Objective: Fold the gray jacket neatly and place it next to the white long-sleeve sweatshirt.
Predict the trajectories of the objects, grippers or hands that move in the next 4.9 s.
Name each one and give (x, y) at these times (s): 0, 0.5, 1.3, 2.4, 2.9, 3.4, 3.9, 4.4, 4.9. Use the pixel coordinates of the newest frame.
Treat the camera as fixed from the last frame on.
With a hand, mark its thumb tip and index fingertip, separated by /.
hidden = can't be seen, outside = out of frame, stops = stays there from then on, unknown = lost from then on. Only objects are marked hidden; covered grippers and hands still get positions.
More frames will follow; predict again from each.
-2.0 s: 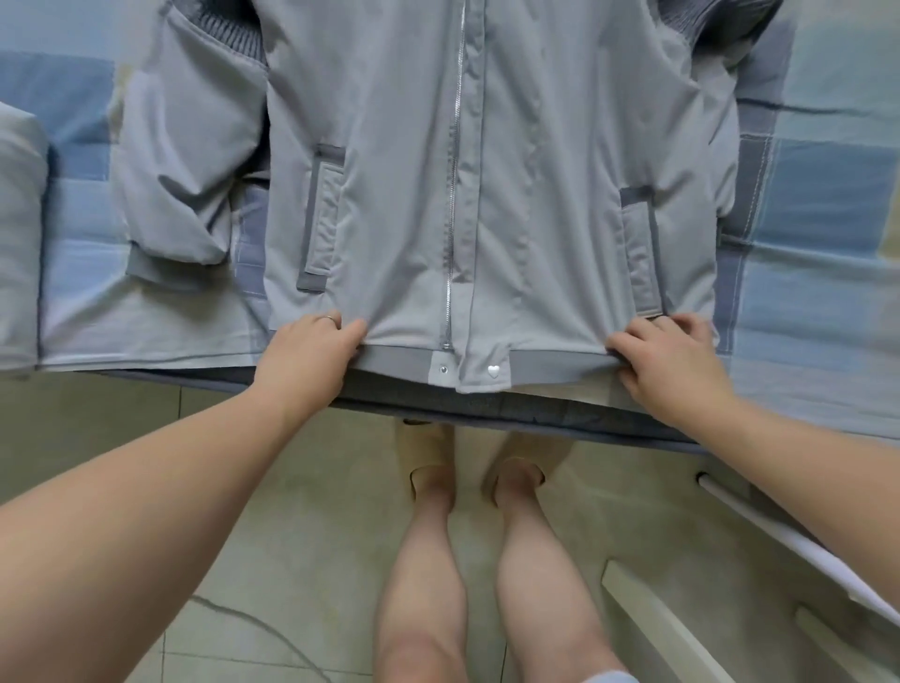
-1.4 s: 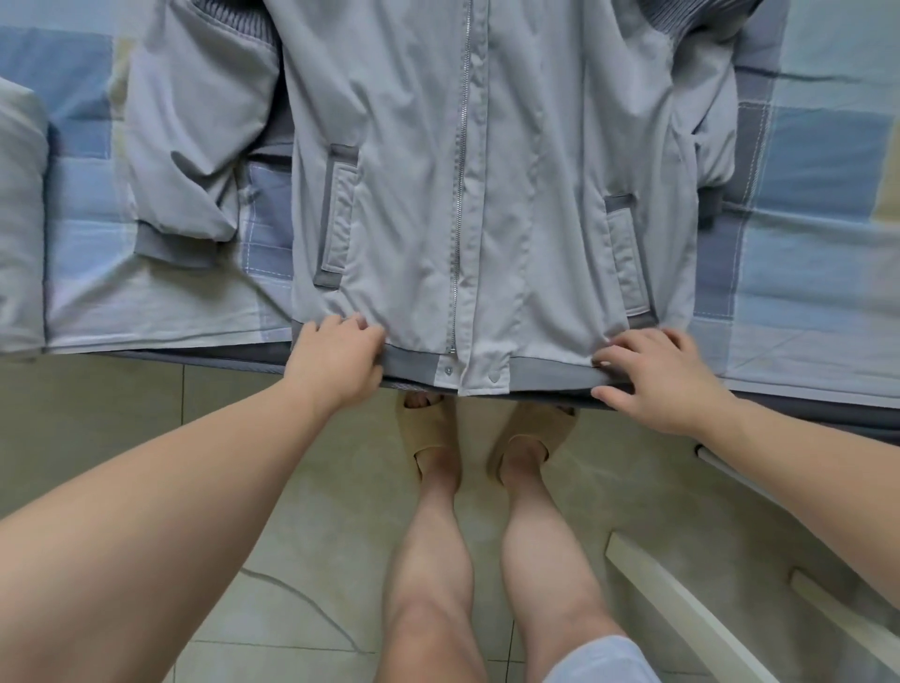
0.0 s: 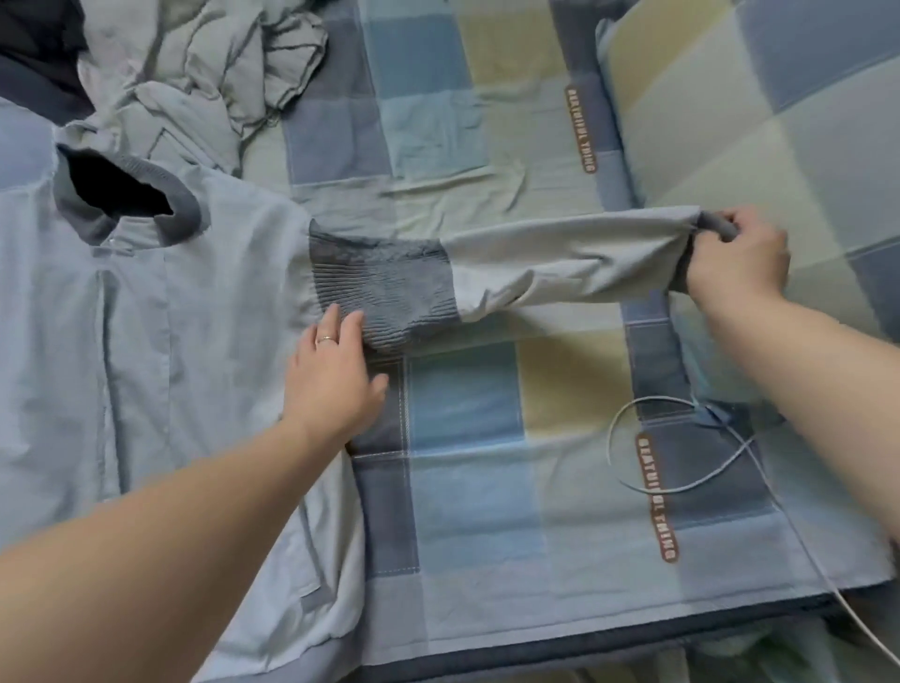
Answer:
gray zip jacket: (155, 394) (209, 356) (223, 339) (139, 389) (96, 418) outside outside outside outside
left hand: (380, 377)/(356, 313) (408, 375)/(407, 311) (440, 350)/(430, 317) (295, 334)/(293, 293) outside outside outside outside outside
right hand: (708, 238)/(696, 226) (593, 319)/(573, 286) (564, 248)/(551, 214) (341, 305)/(349, 253) outside outside outside outside outside

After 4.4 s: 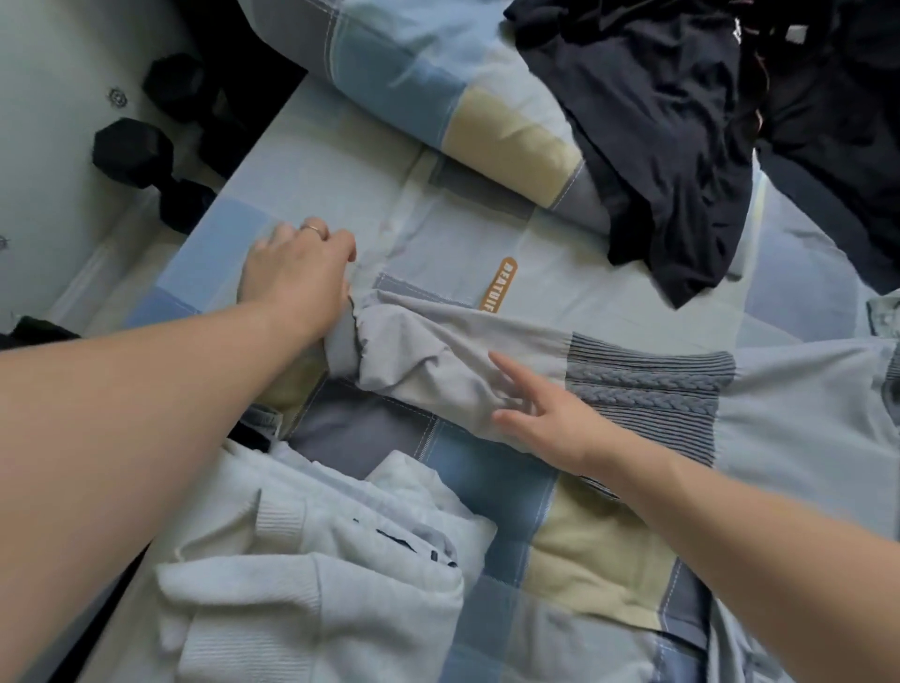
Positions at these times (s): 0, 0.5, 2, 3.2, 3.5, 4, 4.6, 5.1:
gray zip jacket: (802, 437) (776, 452) outside outside outside outside outside (850, 621)
left hand: (345, 275)/(344, 253) (366, 390)/(394, 358) outside outside outside outside outside (848, 646)/(847, 588)
right hand: (494, 416)/(489, 354) (438, 370)/(461, 359) outside outside outside outside outside outside

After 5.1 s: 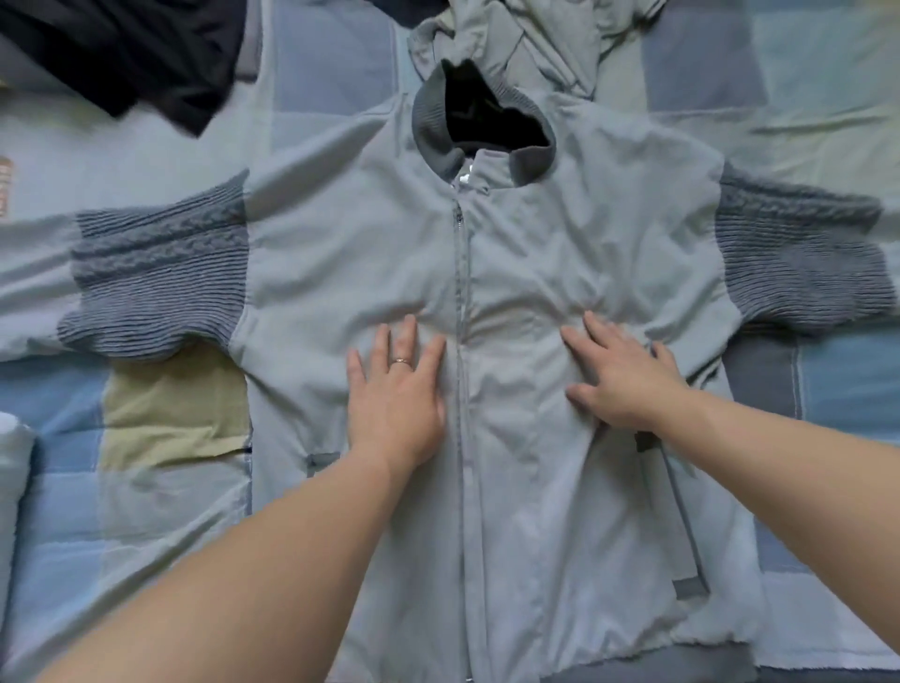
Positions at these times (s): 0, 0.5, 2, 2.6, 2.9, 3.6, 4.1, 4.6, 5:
gray zip jacket: (478, 366) (470, 340) (588, 335) (296, 313) (104, 286) (197, 273) (317, 321) (320, 308) (303, 312)
left hand: (434, 387)/(436, 336) (582, 346)/(572, 297) (767, 60)/(753, 128) outside outside outside (68, 223)/(58, 237) (19, 195)/(19, 212) outside
right hand: (568, 384)/(563, 327) (783, 289)/(807, 250) (805, 222)/(790, 86) (69, 300)/(94, 235) outside (58, 247)/(77, 200) (178, 202)/(225, 187) (221, 211)/(215, 186) (210, 245)/(223, 227)

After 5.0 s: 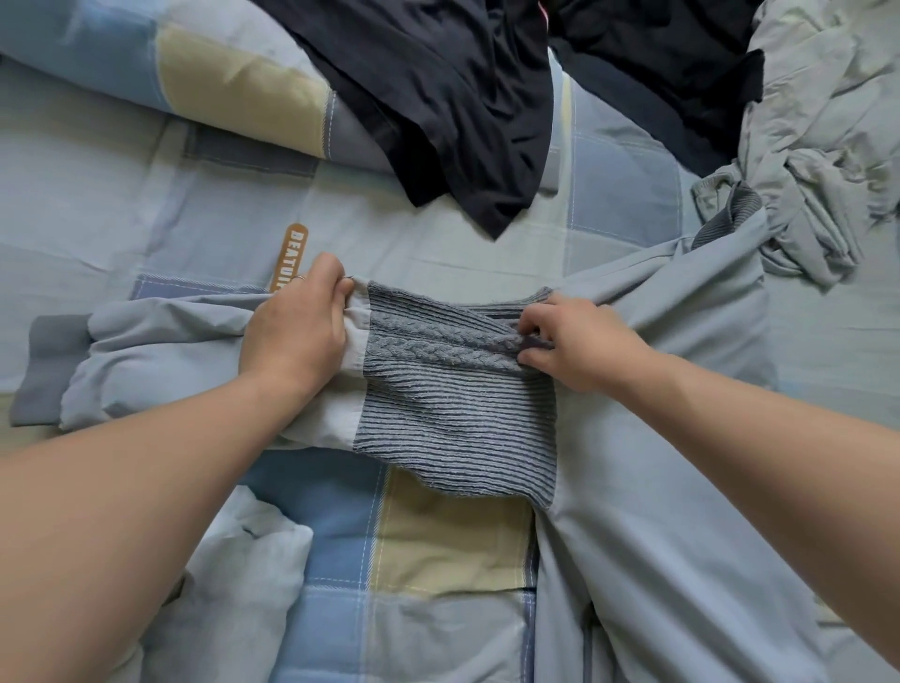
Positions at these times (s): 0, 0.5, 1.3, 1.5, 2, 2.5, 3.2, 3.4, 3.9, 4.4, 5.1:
gray zip jacket: (619, 451) (622, 453) (630, 444) (630, 451) (603, 481) (569, 437) (576, 442) (580, 441) (571, 456) (559, 453) (573, 434)
left hand: (345, 274)/(334, 288) (331, 271)/(324, 285) (334, 282)/(321, 293) (369, 314)/(374, 293) (473, 386)/(471, 344) (610, 276)/(593, 286) (640, 325)/(628, 278) (635, 319)/(624, 269) (633, 314)/(624, 261) (635, 312)/(626, 259) (672, 661)/(660, 579)
right hand: (514, 357)/(520, 337) (516, 332)/(515, 324) (524, 294)/(539, 295) (516, 338)/(511, 280) (539, 389)/(532, 352) (698, 314)/(712, 252) (708, 235)/(700, 197) (712, 218)/(742, 219) (666, 263)/(654, 228) (695, 253)/(715, 208) (718, 642)/(738, 571)

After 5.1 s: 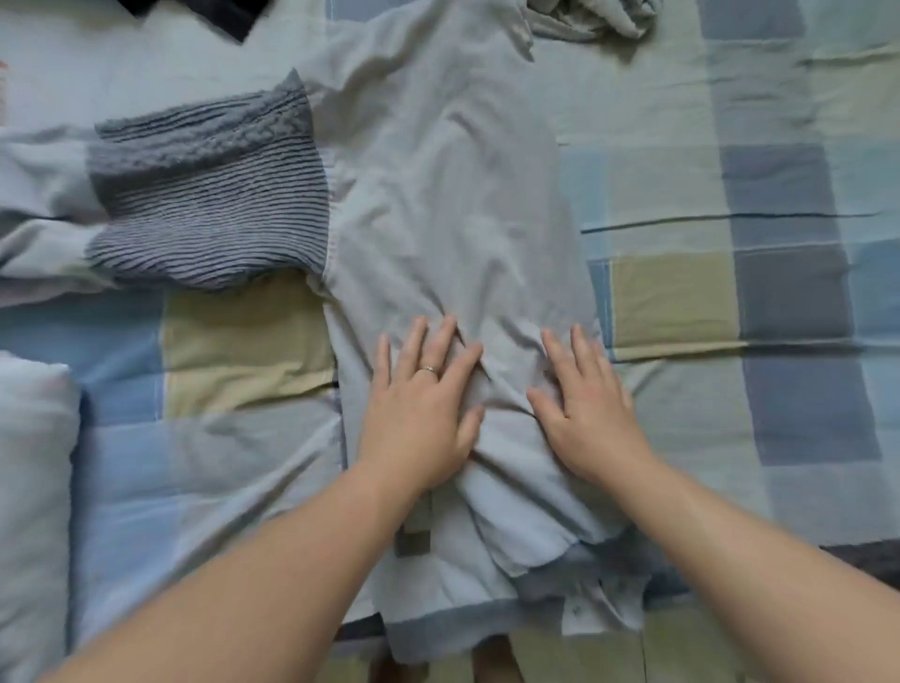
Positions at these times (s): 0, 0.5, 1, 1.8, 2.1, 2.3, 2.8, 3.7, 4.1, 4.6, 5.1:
gray zip jacket: (443, 282) (449, 288) (451, 287) (445, 287) (444, 284) (449, 296) (454, 302) (454, 302) (470, 245) (457, 206) (430, 291)
left hand: (480, 411)/(471, 349) (559, 589)/(480, 524) (500, 580)/(500, 559) (401, 653)/(391, 616) (368, 645)/(386, 617) (350, 682)/(384, 646) (440, 612)/(426, 568) (156, 408)/(170, 334) outside outside outside
right hand: (530, 389)/(546, 327) (587, 598)/(613, 484) (620, 606)/(620, 510) (553, 596)/(557, 514) (596, 567)/(581, 552) (634, 610)/(625, 601) (553, 602)/(540, 534) (310, 445)/(285, 338) outside outside outside

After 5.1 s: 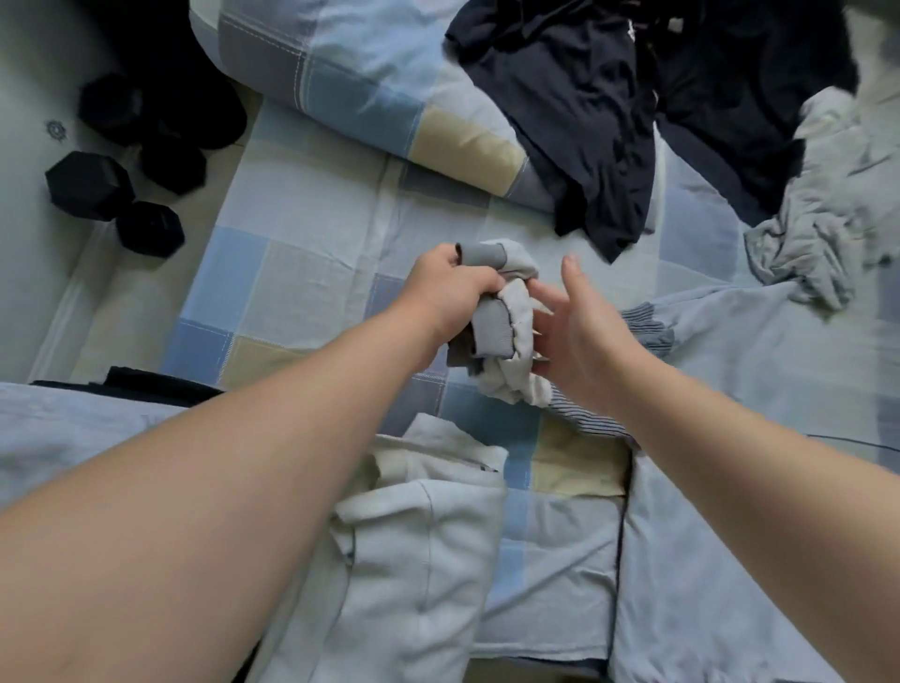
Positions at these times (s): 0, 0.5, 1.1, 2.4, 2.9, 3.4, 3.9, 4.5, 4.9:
gray zip jacket: (689, 451) (669, 473) (644, 436) (610, 458) (618, 435) (621, 439) (651, 531) (684, 531) (636, 466)
left hand: (501, 285)/(494, 265) outside/(884, 385) outside (714, 422)/(716, 384) (656, 583)/(647, 535) (661, 649)/(623, 623) outside outside (777, 418)/(759, 422)
right hand: (565, 258)/(501, 282) outside/(879, 393) outside (729, 423)/(737, 386) (713, 591)/(732, 550) (724, 661)/(732, 642) outside outside (881, 441)/(851, 445)

